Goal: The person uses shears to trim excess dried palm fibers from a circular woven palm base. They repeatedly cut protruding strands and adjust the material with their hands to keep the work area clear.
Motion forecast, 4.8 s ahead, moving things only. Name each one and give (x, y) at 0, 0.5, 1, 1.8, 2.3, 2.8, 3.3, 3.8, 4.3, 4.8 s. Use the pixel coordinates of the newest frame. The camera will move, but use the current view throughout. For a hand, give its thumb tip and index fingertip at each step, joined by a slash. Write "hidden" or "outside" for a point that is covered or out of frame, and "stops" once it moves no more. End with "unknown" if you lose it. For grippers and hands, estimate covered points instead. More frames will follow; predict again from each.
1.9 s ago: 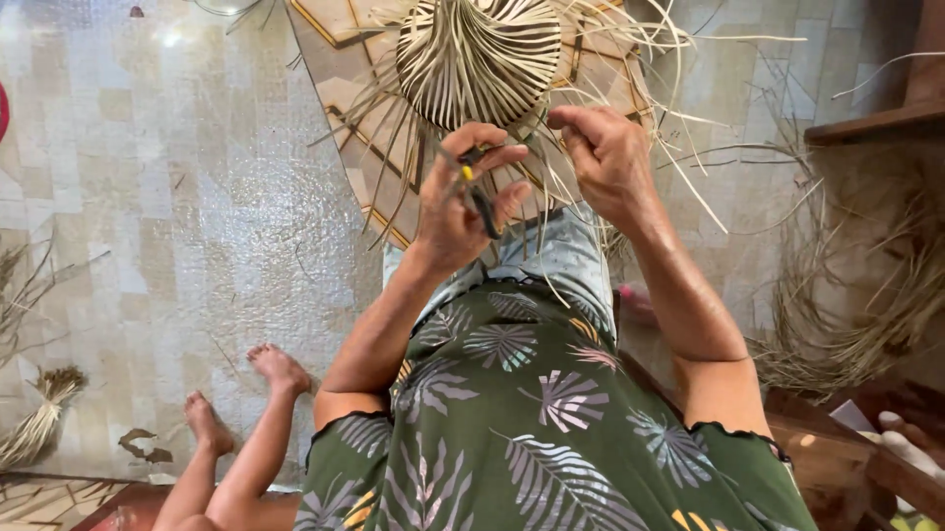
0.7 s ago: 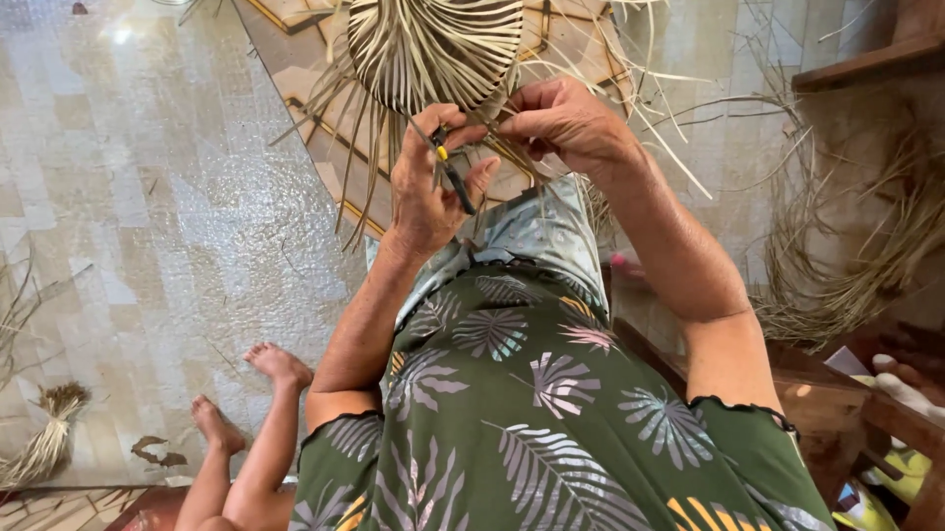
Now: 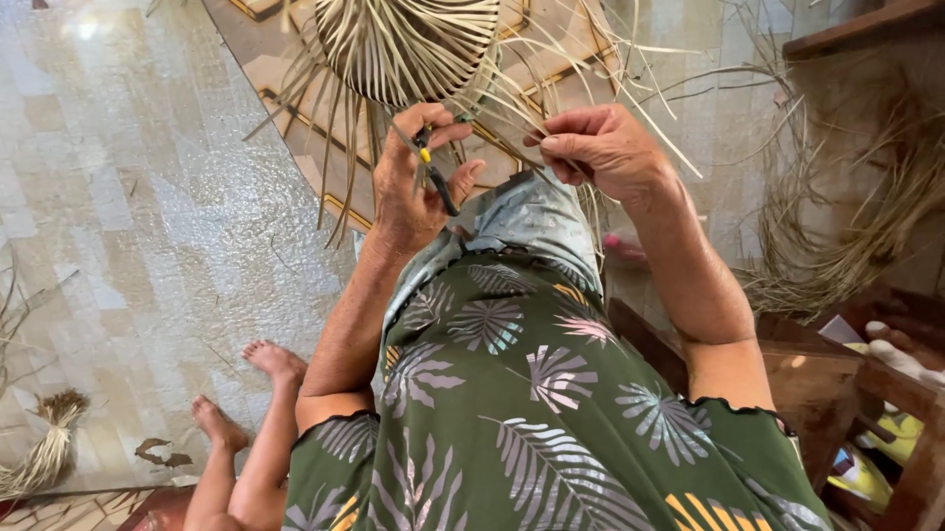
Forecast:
black and yellow shears: (428, 162) (422, 169) (407, 169) (402, 165) (413, 162) (464, 227) (478, 252) (472, 249) (419, 299) (384, 279)
left hand: (481, 161)/(438, 109) (483, 176)/(442, 119) (466, 176)/(423, 124) (455, 172)/(413, 121) (469, 171)/(431, 123) (500, 255)/(490, 205) (497, 297)/(474, 244) (487, 297)/(461, 258) (427, 371)/(441, 328) (410, 349)/(418, 306)
right hand: (542, 145)/(543, 137) (528, 160)/(524, 143) (531, 107)/(523, 87) (438, 117)/(451, 114) (517, 135)/(517, 131) (557, 180)/(554, 173) (567, 202)/(566, 193) (580, 196)/(582, 192) (508, 129)/(504, 130) (450, 131)/(466, 129)

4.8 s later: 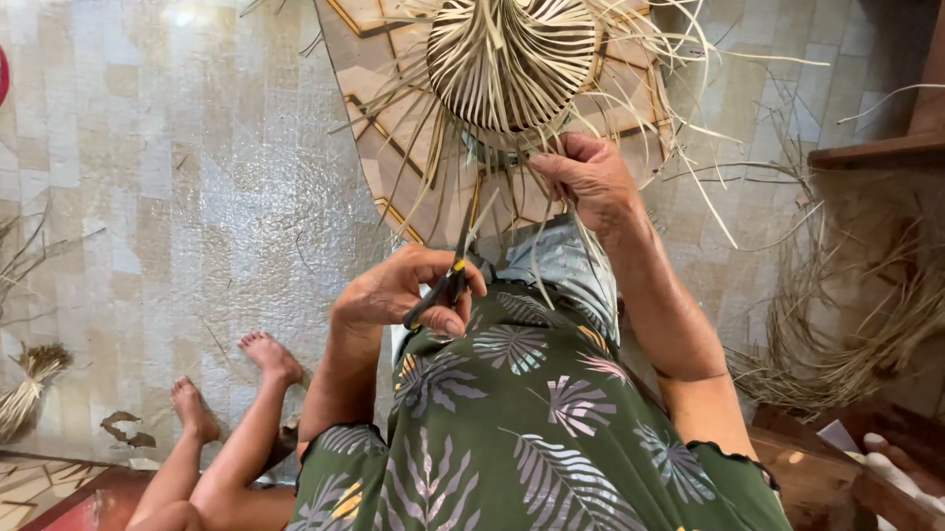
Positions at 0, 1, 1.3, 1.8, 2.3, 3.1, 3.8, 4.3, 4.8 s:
black and yellow shears: (456, 271) (515, 268) (517, 267) (544, 264) (558, 260) (552, 266) (502, 281) (470, 263) (475, 244)
left hand: (468, 340)/(480, 304) (535, 311)/(513, 273) (533, 308)/(510, 270) (558, 306)/(530, 274) (558, 298)/(542, 258) (550, 294)/(539, 277) (488, 346)/(515, 324) (461, 335)/(496, 299) (472, 311)/(502, 282)
right hand: (528, 159)/(541, 161) (595, 237)/(598, 235) (596, 240)/(602, 236) (602, 248)/(606, 248) (594, 251)/(595, 254) (599, 256)/(603, 257) (599, 95)/(594, 94) (565, 124)/(565, 123) (568, 118)/(569, 126)

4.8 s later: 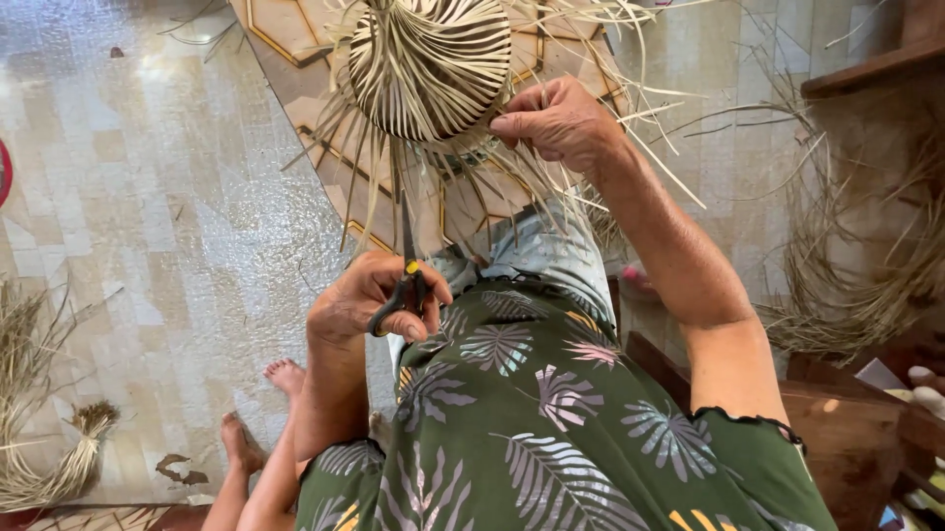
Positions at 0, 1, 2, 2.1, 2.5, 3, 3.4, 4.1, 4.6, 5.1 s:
black and yellow shears: (411, 271) (491, 265) (540, 261) (546, 258) (566, 245) (563, 241) (551, 253) (471, 310) (453, 289) (457, 271)
bunch of palm fiber offcuts: hidden hidden (631, 226) (634, 230) (632, 241) (626, 242) (643, 239) (572, 93) (548, 95) (571, 98)
left hand: (416, 339)/(447, 303) (503, 323)/(509, 295) (555, 301)/(525, 271) (565, 299)/(534, 270) (583, 282)/(554, 258) (553, 270)/(548, 260) (558, 293)/(544, 272) (472, 369)/(483, 340) (465, 346)/(472, 320) (472, 331)/(476, 307)
right hand: (495, 122)/(499, 130) (579, 180)/(581, 173) (605, 213)/(608, 212) (603, 218)/(606, 217) (600, 226)/(607, 234) (597, 226)/(603, 235) (623, 213)/(618, 210) (525, 87)/(528, 97) (504, 108)/(513, 109) (529, 117)/(541, 118)

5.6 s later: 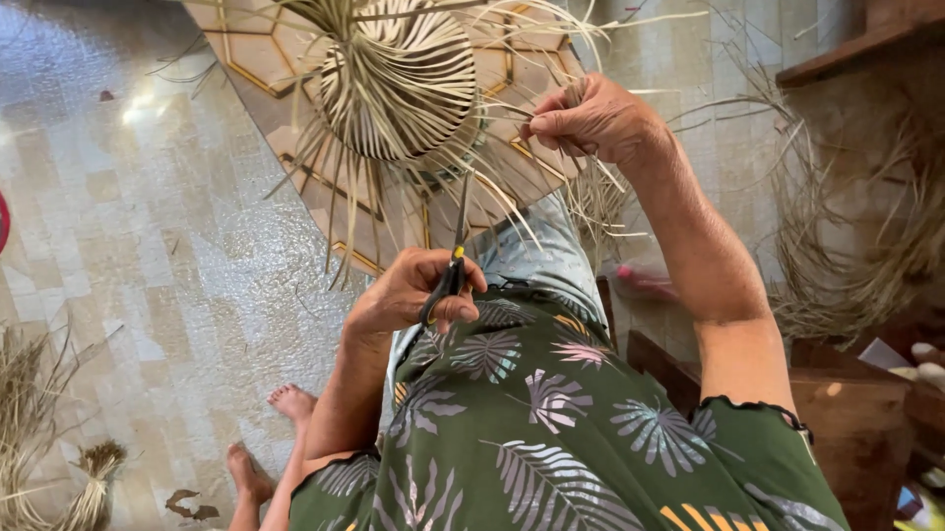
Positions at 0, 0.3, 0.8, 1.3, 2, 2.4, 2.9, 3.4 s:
black and yellow shears: (456, 260) (513, 252) (536, 251) (566, 231) (567, 223) (543, 268) (488, 303) (261, 94)
bunch of palm fiber offcuts: (569, 111) (614, 143) (628, 177) (634, 203) (628, 219) (754, 264) (667, 253) hidden
left hand: (474, 315)/(479, 292) (528, 300)/(528, 287) (566, 290)/(530, 267) (592, 263)/(555, 247) (589, 250)/(558, 249) (560, 303)/(536, 285) (511, 356)/(512, 321) (354, 81)/(230, 33)
right hand: (531, 126)/(524, 132) (576, 152)/(574, 157) (591, 181)/(591, 175) (599, 193)/(602, 194) (593, 198)/(598, 197) (791, 178)/(789, 185) (711, 205)/(703, 207) (650, 173)/(644, 180)

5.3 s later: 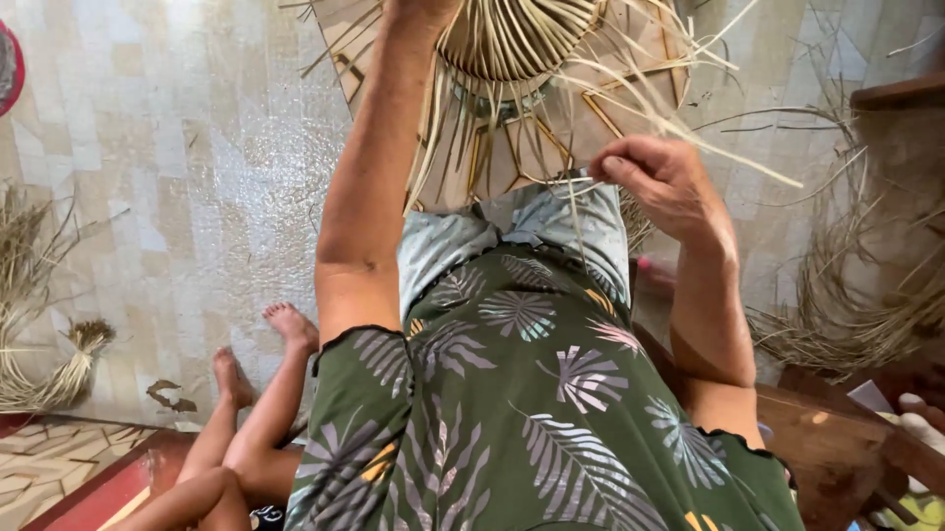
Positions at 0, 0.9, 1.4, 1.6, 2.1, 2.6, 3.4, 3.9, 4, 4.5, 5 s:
black and yellow shears: hidden (443, 167) (464, 147) (461, 147) (459, 144) (450, 140) (455, 141) (466, 147) (462, 148) (458, 169) (445, 190)
right hand: (604, 162)/(593, 161) (564, 133)/(550, 110) (547, 137)/(536, 120) (542, 125)/(531, 116) (527, 119)/(535, 108) (540, 120)/(543, 108) (508, 137)/(515, 126) (515, 136)/(517, 129) (519, 120)/(520, 122) (500, 120)/(515, 130) (527, 157)/(524, 158)

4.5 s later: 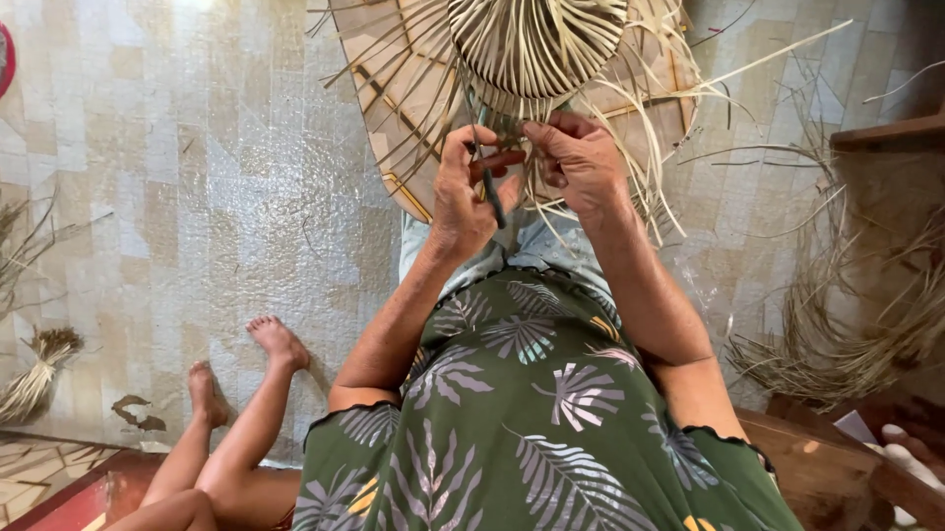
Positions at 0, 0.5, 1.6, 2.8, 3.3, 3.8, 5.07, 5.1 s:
black and yellow shears: (483, 170) (468, 190) (482, 273) (499, 261) (462, 279) (465, 244) (531, 247) (530, 247)
left hand: (522, 180)/(495, 139) (509, 203)/(488, 157) (479, 316)/(458, 272) (498, 290)/(487, 272) (472, 327)/(471, 300) (481, 297)/(478, 272) (538, 294)/(524, 259) (539, 295)/(523, 259)
right hand: (525, 124)/(539, 136) (549, 163)/(545, 165) (559, 251)/(553, 249) (584, 268)/(577, 273) (605, 108)/(593, 100) (556, 103)/(561, 127) (626, 206)/(627, 205) (628, 208)/(628, 207)

